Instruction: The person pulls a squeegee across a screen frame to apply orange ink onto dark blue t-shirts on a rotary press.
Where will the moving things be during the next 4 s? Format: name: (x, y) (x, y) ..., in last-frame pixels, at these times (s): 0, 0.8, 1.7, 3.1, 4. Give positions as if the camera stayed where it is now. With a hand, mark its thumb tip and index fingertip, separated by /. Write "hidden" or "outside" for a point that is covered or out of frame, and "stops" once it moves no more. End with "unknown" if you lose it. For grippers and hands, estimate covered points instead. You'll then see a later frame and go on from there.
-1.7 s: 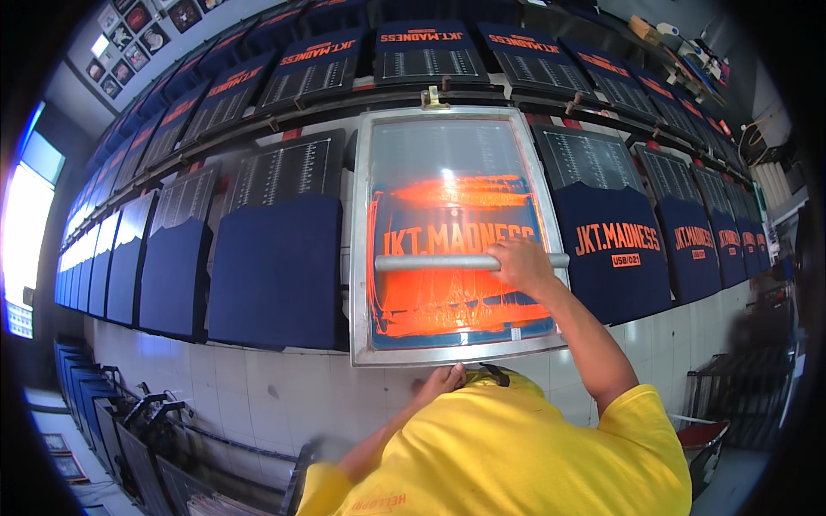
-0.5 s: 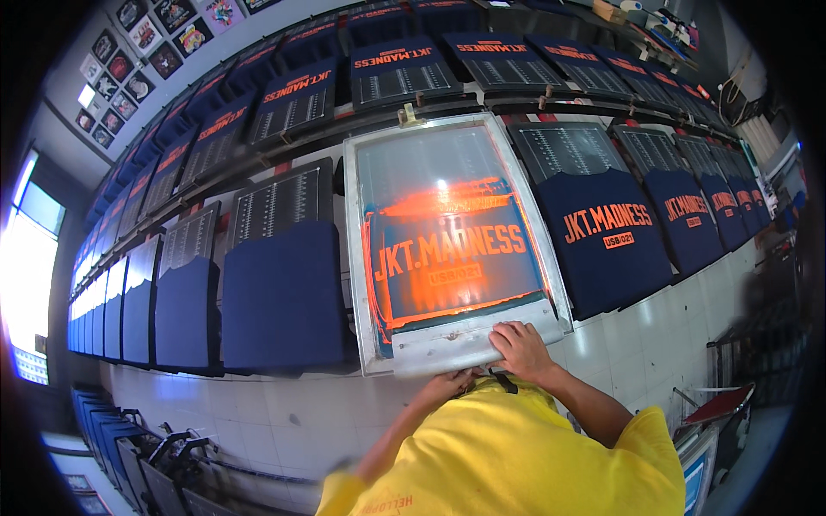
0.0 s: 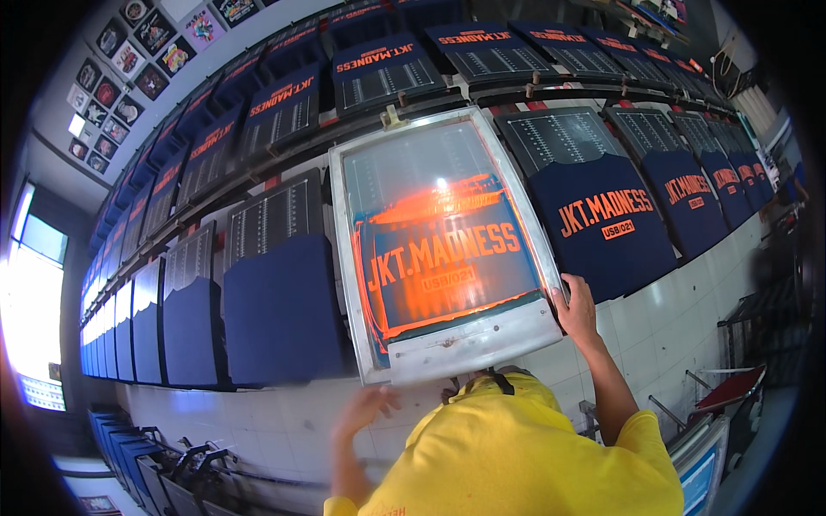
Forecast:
metal-handled squeegee: (476, 346) (477, 347) (470, 317) (467, 340) (464, 342)
left hand: (386, 390)/(395, 396) (355, 359)/(352, 356) (455, 364)/(467, 375) (451, 368)/(458, 383) (450, 368)/(456, 383)
right hand: (556, 291)/(564, 276) (558, 280)/(557, 277) (505, 322)/(504, 308) (501, 343)/(498, 328) (495, 352)/(490, 334)

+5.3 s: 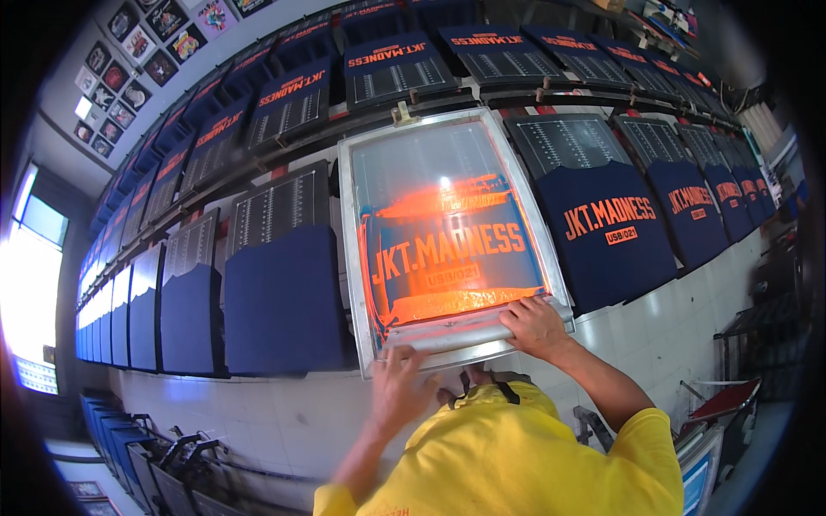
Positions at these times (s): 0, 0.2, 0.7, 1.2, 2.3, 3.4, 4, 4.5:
metal-handled squeegee: (475, 330) (470, 331) (475, 334) (466, 280) (462, 340) (450, 270) (472, 305) (449, 229)
left hand: (430, 373)/(426, 353) (403, 358)/(407, 335) (401, 357)/(408, 338) (395, 310)/(401, 292) (389, 362)/(395, 344) (379, 294)/(386, 280) (399, 333)/(407, 313) (387, 261)/(391, 249)
right hand: (509, 338)/(506, 319) (514, 329)/(507, 313) (547, 326)/(544, 317) (533, 268)/(529, 259) (533, 324)/(527, 317) (525, 259)/(521, 251) (540, 288)/(536, 281) (511, 218)/(506, 204)

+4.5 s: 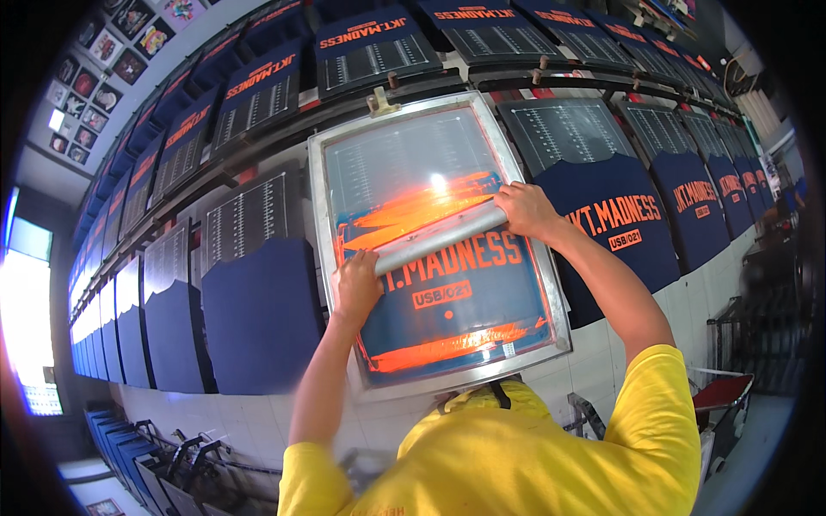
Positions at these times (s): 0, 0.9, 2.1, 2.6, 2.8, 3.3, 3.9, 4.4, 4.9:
metal-handled squeegee: (438, 236) (449, 336) (422, 233) (455, 359) (456, 364) (459, 366) (459, 358) (457, 364) (455, 366)
left hand: (371, 274)/(374, 261) (372, 361)/(379, 346) (335, 265)/(343, 251) (378, 380)/(386, 369) (384, 394)/(392, 371) (387, 387)/(373, 363) (344, 356)/(343, 350) (337, 349)/(339, 348) (330, 349)/(335, 351)
right hand: (507, 221)/(502, 206) (526, 322)/(523, 317) (508, 214)/(505, 206) (531, 342)/(530, 336) (520, 363)/(524, 346) (540, 339)/(549, 319) (562, 291)/(560, 287) stops

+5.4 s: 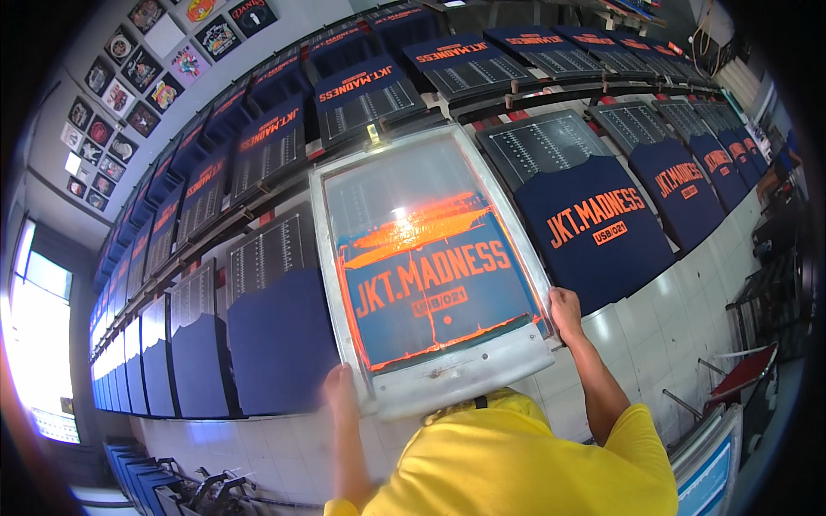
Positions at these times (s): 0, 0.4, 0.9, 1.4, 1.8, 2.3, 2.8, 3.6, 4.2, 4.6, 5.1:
aluminum screen printing frame: (423, 255) (349, 274) (291, 349) (280, 355) (279, 320) (293, 313) (289, 309) (290, 307) (290, 309) (298, 313) (283, 315)
metal-handled squeegee: (462, 373) (399, 402) (370, 452) (351, 450) (319, 424) (319, 413) (310, 405) (315, 408) (308, 410) (311, 415) (300, 410)
left hand: (344, 366)/(348, 368) (277, 400)/(285, 398) (260, 476)/(273, 477) (250, 469)/(265, 471) (236, 421)/(246, 421) (246, 397)/(253, 400) (239, 386)/(244, 397) (244, 391)/(249, 393) (239, 391)/(242, 396) (247, 396)/(241, 390) (235, 390)/(238, 394)
right hand: (553, 290)/(548, 297) (491, 303)/(486, 307) (415, 339)/(412, 343) (389, 350)/(391, 354) (382, 349)/(384, 353) (392, 358)/(393, 365) (387, 351)/(389, 359) (384, 352)/(389, 358) (380, 354)/(381, 357) (368, 359)/(371, 356) (362, 359)/(366, 346)

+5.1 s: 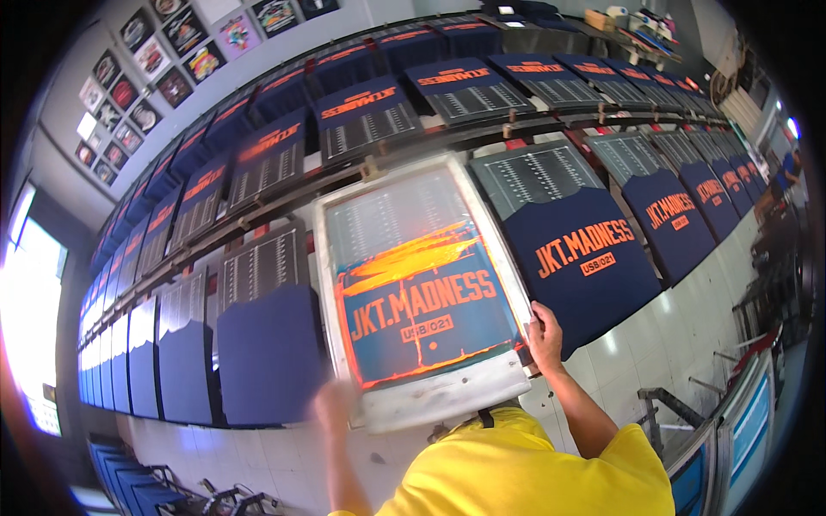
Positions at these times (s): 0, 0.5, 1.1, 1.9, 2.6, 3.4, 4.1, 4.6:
metal-handled squeegee: (447, 392) (444, 389) (435, 323) (414, 277) (414, 265) (408, 249) (410, 261) (408, 271)
left hand: (337, 381)/(337, 387) (433, 428)/(438, 434) (444, 405)/(459, 416) (443, 412)/(452, 427) (453, 409)/(459, 416) stops
right hand: (533, 320)/(534, 306) (486, 398)/(461, 380) (464, 326)/(455, 311) (438, 275)/(434, 265) (440, 265)/(433, 255) (433, 253)/(427, 238) (430, 264)/(420, 252) (428, 275)/(416, 259)

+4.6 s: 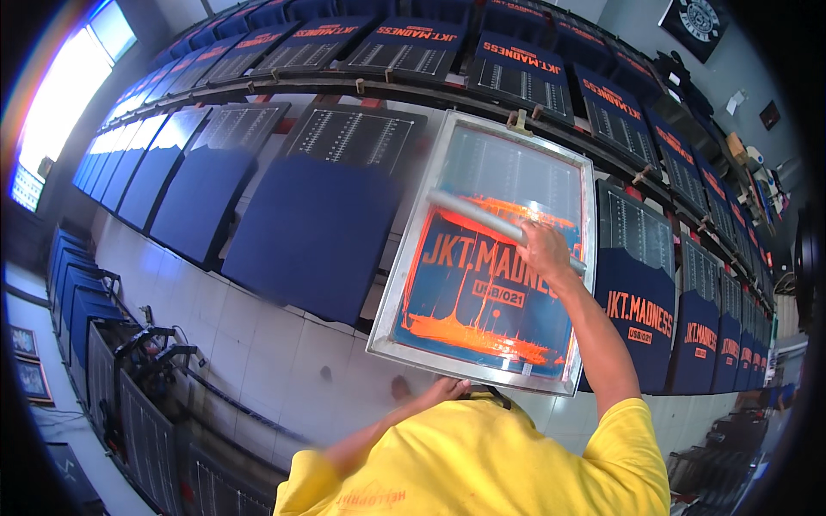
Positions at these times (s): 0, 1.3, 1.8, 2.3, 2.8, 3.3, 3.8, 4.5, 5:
aluminum screen printing frame: (493, 249) (495, 249) (498, 248) (499, 249) (505, 253) (506, 254) (506, 250) (507, 245) (510, 244)
metal-handled squeegee: (507, 231) (523, 224) (516, 250) (505, 302) (485, 359) (481, 364) stops
left hand: (471, 383)/(467, 389) (468, 381)/(468, 385) (470, 379)/(473, 389) (467, 381)/(461, 392) (465, 381)/(459, 389) (460, 382)/(459, 380) (460, 386)/(456, 389) (366, 306)/(365, 300) (364, 310)/(363, 313)
right hand: (522, 247)/(520, 226) (542, 240)/(542, 226) (545, 258)/(540, 249) (531, 315)/(530, 303) (508, 377)/(509, 363) (483, 393)/(503, 365) (582, 346)/(577, 348) (580, 343)/(571, 355) (576, 344)/(569, 350)

